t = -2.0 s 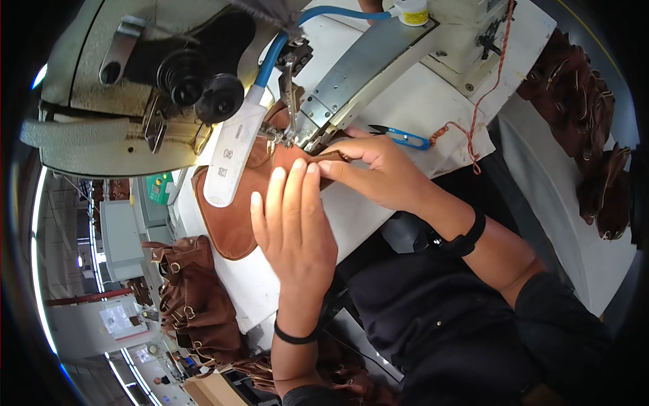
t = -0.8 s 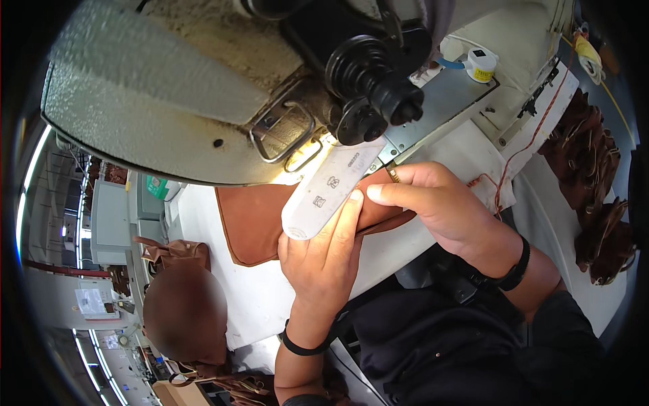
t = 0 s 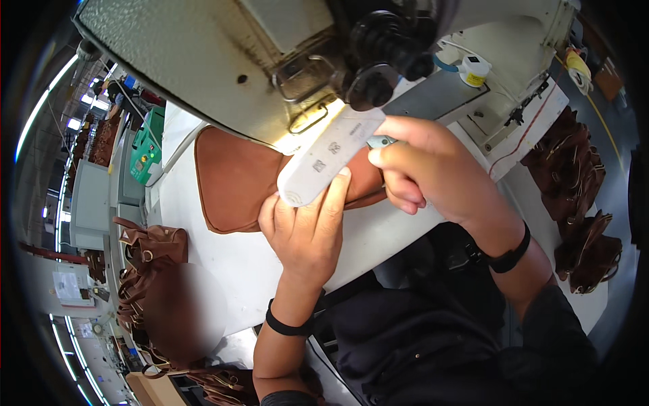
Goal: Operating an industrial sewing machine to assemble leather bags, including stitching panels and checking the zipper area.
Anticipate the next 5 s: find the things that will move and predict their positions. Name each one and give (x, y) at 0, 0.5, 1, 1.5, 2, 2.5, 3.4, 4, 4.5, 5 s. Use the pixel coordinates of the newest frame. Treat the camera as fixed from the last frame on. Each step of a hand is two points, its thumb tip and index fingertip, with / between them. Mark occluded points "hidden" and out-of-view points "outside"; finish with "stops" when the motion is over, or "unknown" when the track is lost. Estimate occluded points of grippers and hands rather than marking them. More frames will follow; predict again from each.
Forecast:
brown leather handbag with zipper: (266, 183) (269, 178) (272, 183) (278, 178) (279, 169) (278, 166) (280, 164) (281, 169) stops
left hand: (329, 200)/(340, 172) (328, 195)/(342, 169) (334, 203)/(346, 172) (339, 204)/(347, 178) (339, 201)/(347, 174) (349, 206)/(354, 178) (348, 201)/(354, 175) (338, 200)/(349, 172) (334, 200)/(346, 172) (329, 203)/(346, 171)
right hand: (387, 149)/(371, 158) (386, 137)/(402, 166) (379, 175)/(360, 151) (386, 176)/(359, 153) (383, 170)/(360, 152) unknown

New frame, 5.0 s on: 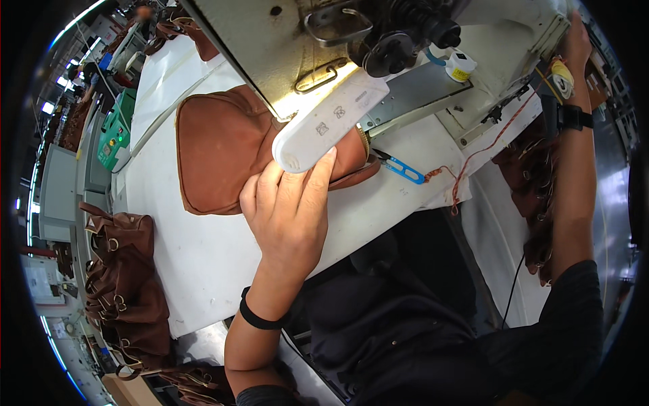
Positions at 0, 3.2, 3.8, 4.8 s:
brown leather handbag with zipper: (253, 150) (325, 154) (310, 154) (319, 156)
left hand: (305, 186)/(326, 151) (347, 157)/(304, 116) (303, 171)/(295, 123) (308, 171)/(315, 152)

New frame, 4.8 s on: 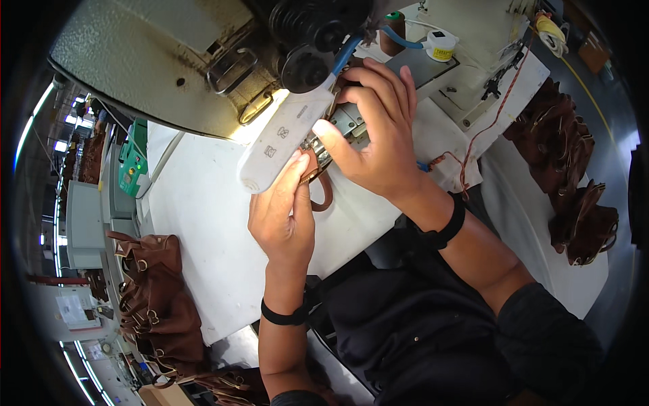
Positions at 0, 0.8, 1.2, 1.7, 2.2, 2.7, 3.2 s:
right hand: (324, 125)/(341, 104) (319, 175)/(309, 185) (320, 172)/(313, 183) (322, 157)/(314, 174) (328, 167)/(306, 171) (337, 168)/(309, 167) (364, 191)/(357, 185)

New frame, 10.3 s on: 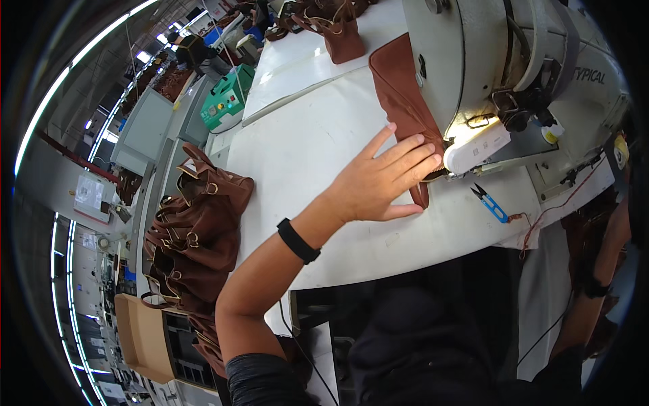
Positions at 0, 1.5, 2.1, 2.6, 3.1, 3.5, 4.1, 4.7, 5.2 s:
brown leather handbag with zipper: (404, 107) (381, 167) (389, 179) (370, 168) (370, 258) (403, 255) (413, 248) stops
left hand: (411, 195)/(432, 160) (430, 211)/(441, 195) (350, 192)/(341, 149) (327, 161)/(329, 131) (325, 174)/(318, 181) (405, 157)/(407, 160) (425, 167)/(424, 162) (420, 167)/(420, 165) (431, 164)/(427, 157)
right hand: (625, 179)/(623, 162) (458, 156)/(458, 168) (451, 213)/(440, 199) (411, 222)/(411, 214) (434, 251)/(435, 270) (450, 224)/(443, 229) (450, 204)/(445, 213) (450, 206)/(444, 205) (449, 212)/(439, 206)

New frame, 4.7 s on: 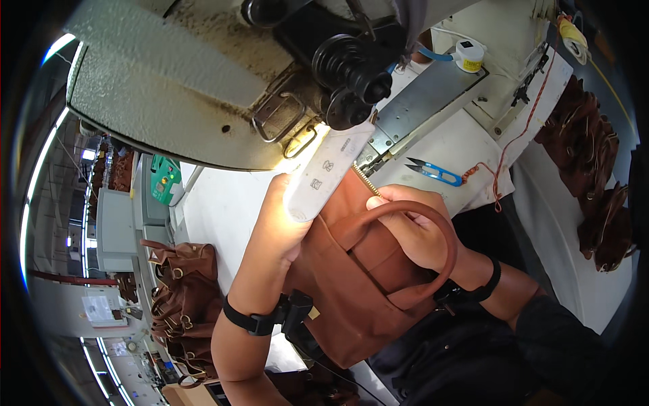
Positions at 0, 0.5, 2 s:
left hand: (330, 177)/(331, 172) (334, 172)/(331, 163) (428, 298)/(421, 289)
right hand: (376, 208)/(372, 207) (378, 215)/(368, 210) (425, 263)/(429, 277)

